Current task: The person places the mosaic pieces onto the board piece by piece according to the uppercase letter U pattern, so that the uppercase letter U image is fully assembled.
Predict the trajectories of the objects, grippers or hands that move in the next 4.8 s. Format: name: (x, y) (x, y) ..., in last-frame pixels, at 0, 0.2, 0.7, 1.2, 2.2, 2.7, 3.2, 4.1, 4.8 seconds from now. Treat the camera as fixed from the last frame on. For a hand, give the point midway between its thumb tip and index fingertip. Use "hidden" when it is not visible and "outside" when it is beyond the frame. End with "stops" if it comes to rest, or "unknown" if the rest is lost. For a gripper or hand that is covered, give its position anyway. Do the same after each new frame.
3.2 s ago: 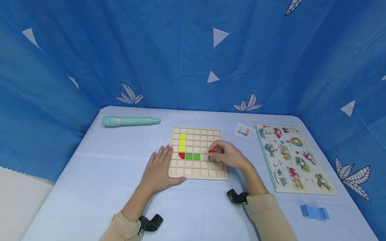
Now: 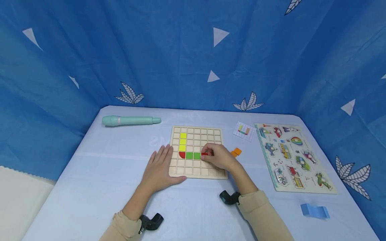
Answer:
orange square mosaic piece: (238, 151) (238, 151) (238, 151) (238, 151) (238, 150) (239, 150) (238, 147) (213, 145) (206, 146)
right hand: (201, 157) (201, 157) (213, 151) (235, 148) (239, 151) (239, 152) (237, 147) (212, 145) (205, 146)

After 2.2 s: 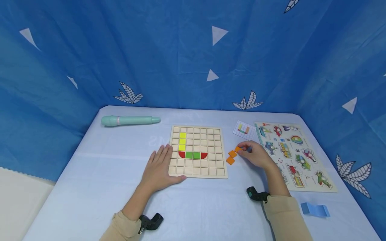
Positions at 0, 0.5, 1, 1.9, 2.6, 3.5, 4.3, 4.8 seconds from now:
orange square mosaic piece: (238, 149) (239, 149) (237, 146) (213, 145) (206, 145) (204, 148) stops
right hand: (239, 151) (239, 151) (237, 146) (212, 145) (204, 146) (203, 148) (203, 147) (221, 145)

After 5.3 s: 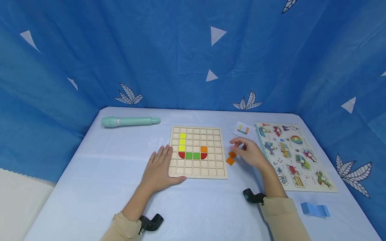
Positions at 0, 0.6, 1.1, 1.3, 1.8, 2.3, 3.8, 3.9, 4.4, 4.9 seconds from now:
orange square mosaic piece: (232, 155) (232, 155) (231, 154) (232, 154) (233, 154) (234, 153) (205, 141) stops
right hand: (231, 146) (232, 149) (231, 153) (231, 155) (232, 156) (234, 155) (203, 140) stops

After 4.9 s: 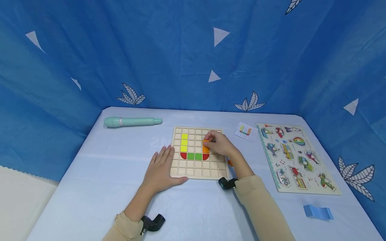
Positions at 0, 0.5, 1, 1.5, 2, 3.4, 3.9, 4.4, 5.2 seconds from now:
orange square mosaic piece: (230, 163) (230, 163) (230, 163) (230, 163) (230, 163) (232, 160) (235, 160) (236, 153) (223, 139)
right hand: (204, 142) (203, 143) (207, 142) (222, 149) (228, 155) (231, 162) (235, 163) (234, 155) (222, 139)

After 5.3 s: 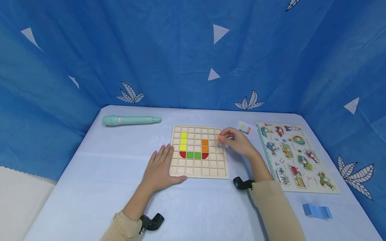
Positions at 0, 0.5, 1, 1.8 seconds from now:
orange square mosaic piece: (221, 137) (212, 136) (210, 133) (205, 133)
right hand: (220, 137) (210, 136) (208, 133) (203, 133)

